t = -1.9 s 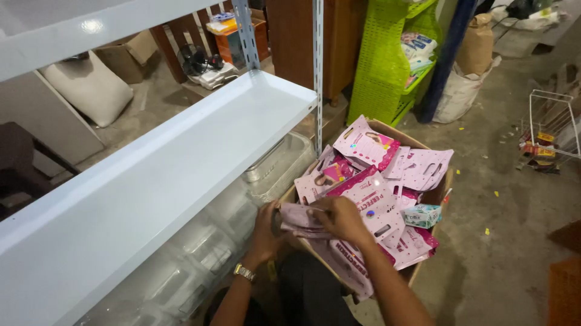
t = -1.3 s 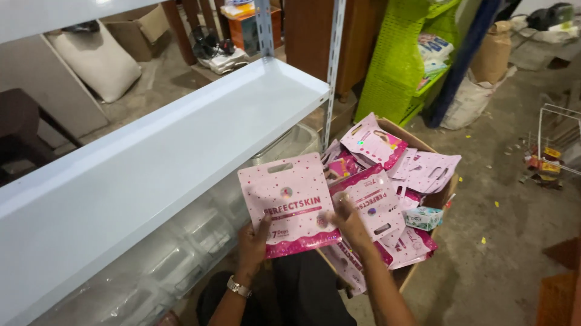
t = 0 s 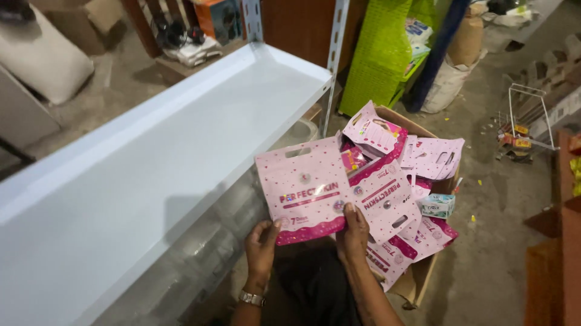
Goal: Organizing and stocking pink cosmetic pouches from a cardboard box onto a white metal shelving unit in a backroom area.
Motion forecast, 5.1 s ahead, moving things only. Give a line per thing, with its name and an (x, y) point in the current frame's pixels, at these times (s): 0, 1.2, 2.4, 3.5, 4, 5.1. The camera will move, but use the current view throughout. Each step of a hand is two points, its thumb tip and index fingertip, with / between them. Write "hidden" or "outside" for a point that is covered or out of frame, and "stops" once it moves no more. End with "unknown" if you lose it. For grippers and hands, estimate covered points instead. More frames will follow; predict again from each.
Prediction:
pink Perfectskin pouch: (305, 191) (317, 211) (314, 213) (312, 206) (302, 212) (182, 130)
left hand: (277, 223)/(277, 223) (306, 243)/(291, 225) (279, 226)/(282, 219) (285, 233)/(280, 225) (256, 230)/(251, 218) (153, 175)/(149, 174)
right hand: (349, 207)/(343, 205) (340, 225)/(347, 222) (317, 229)/(334, 214) (343, 221)/(334, 214) (325, 226)/(321, 219) (227, 135)/(231, 131)

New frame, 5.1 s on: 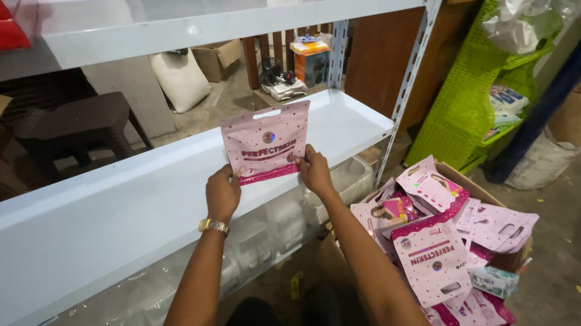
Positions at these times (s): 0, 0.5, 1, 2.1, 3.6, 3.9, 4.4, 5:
pink Perfectskin pouch: (267, 143) (289, 120) (309, 84) (311, 73) stops
pink Perfectskin pouch: (432, 258) (432, 258) (432, 258) (432, 258) (432, 258) (432, 258) (432, 258) (434, 277)
left hand: (236, 173)/(234, 172) (261, 144)/(259, 144) (288, 107)/(284, 106) (296, 112)/(292, 90) (304, 115)/(286, 99) (307, 131)/(289, 117) (309, 170)/(293, 152) (317, 231)/(307, 197)
right hand: (298, 156)/(301, 153) (313, 131)/(318, 130) (330, 97)/(334, 93) (319, 102)/(320, 90) (310, 112)/(324, 93) (317, 125)/(331, 108) (331, 166)/(342, 148) (382, 271)/(381, 255)

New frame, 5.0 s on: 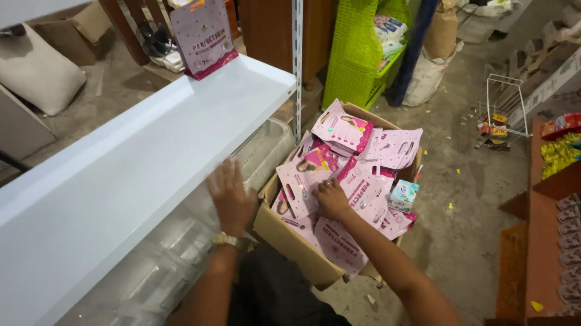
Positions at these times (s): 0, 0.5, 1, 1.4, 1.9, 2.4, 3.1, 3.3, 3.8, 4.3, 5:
pink Perfectskin pouch: (360, 195) (321, 219) (280, 208) (263, 209) (264, 225) (277, 225) (288, 219) (289, 219) (290, 227) (291, 217) (264, 203)
left hand: (252, 187)/(234, 159) (295, 227)/(287, 200) (261, 223)/(253, 210) (224, 205)/(230, 205) (222, 227)/(222, 224) (233, 190)/(211, 175) (261, 212)/(262, 218) (258, 211)/(258, 222) (259, 216)/(262, 220) (267, 211)/(267, 211) (209, 234)/(211, 227)
right hand: (319, 203)/(314, 191) (302, 200)/(311, 199) (268, 172)/(273, 172) (298, 172)/(298, 180) (275, 218)/(280, 201) (297, 210)/(307, 224) (308, 212)/(309, 206) (313, 212)/(310, 209) (318, 214)/(316, 212) (317, 219)/(312, 219) (289, 209)/(293, 221)

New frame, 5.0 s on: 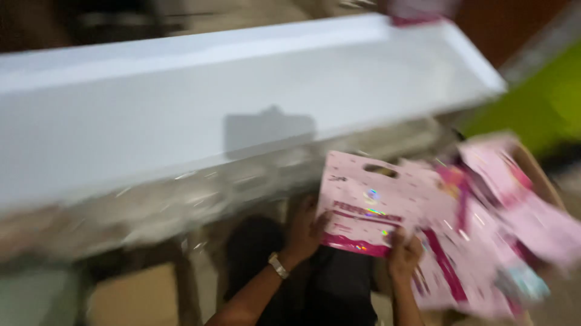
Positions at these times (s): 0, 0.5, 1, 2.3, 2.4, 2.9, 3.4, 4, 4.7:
pink Perfectskin pouch: (368, 205) (214, 154) (181, 127) (375, 42) (389, 36) (413, 18) (411, 13) (413, 9) (399, 35)
left hand: (329, 214)/(329, 206) (163, 197)/(160, 182) (141, 174)/(137, 171) (322, 84)/(322, 65) (335, 79)/(335, 61) (374, 64)/(368, 46) (373, 62)/(367, 46) (374, 61)/(372, 46) (364, 72)/(355, 58)
right hand: (399, 230)/(393, 242) (255, 158)/(253, 153) (225, 152)/(222, 132) (391, 71)/(392, 59) (403, 63)/(405, 53) (425, 40)/(426, 33) (427, 38)/(437, 34) (422, 40)/(429, 32) (410, 71)/(421, 60)

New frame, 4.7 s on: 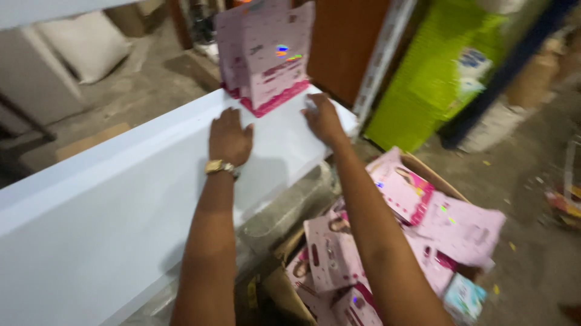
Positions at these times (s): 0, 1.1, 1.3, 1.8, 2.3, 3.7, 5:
pink Perfectskin pouch: (334, 251) (348, 254) (337, 251) outside outside outside (186, 202)
left hand: (252, 126)/(239, 112) (324, 323)/(323, 293) (325, 324)/(320, 296) (271, 323)/(275, 306) outside/(254, 323) outside (136, 267)/(134, 252)
right hand: (302, 111)/(309, 97) (368, 275)/(403, 260) (372, 279)/(373, 278) outside outside outside (254, 216)/(258, 222)

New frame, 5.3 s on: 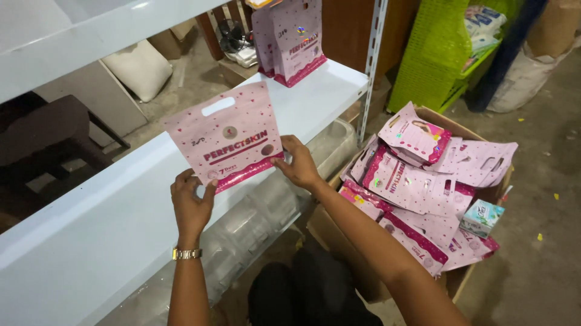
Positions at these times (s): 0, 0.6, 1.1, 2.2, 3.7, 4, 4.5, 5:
pink Perfectskin pouch: (229, 140) (252, 115) (312, 74) (316, 50) (302, 60) stops
pink Perfectskin pouch: (415, 135) (415, 135) (415, 135) (415, 135) (407, 156) (404, 212) (398, 224) (379, 212)
left hand: (215, 183)/(206, 179) (234, 155)/(230, 151) (295, 121)/(293, 117) (302, 104)/(291, 86) (363, 227)/(359, 217) (368, 231)/(361, 219) (362, 240)/(356, 229) (350, 227)/(354, 226)
right hand: (271, 161)/(270, 145) (293, 132)/(298, 126) (319, 110)/(319, 101) (305, 97)/(320, 74) (418, 180)/(418, 180) (442, 236)/(429, 231) (434, 242)/(428, 242) (402, 220)/(411, 219)

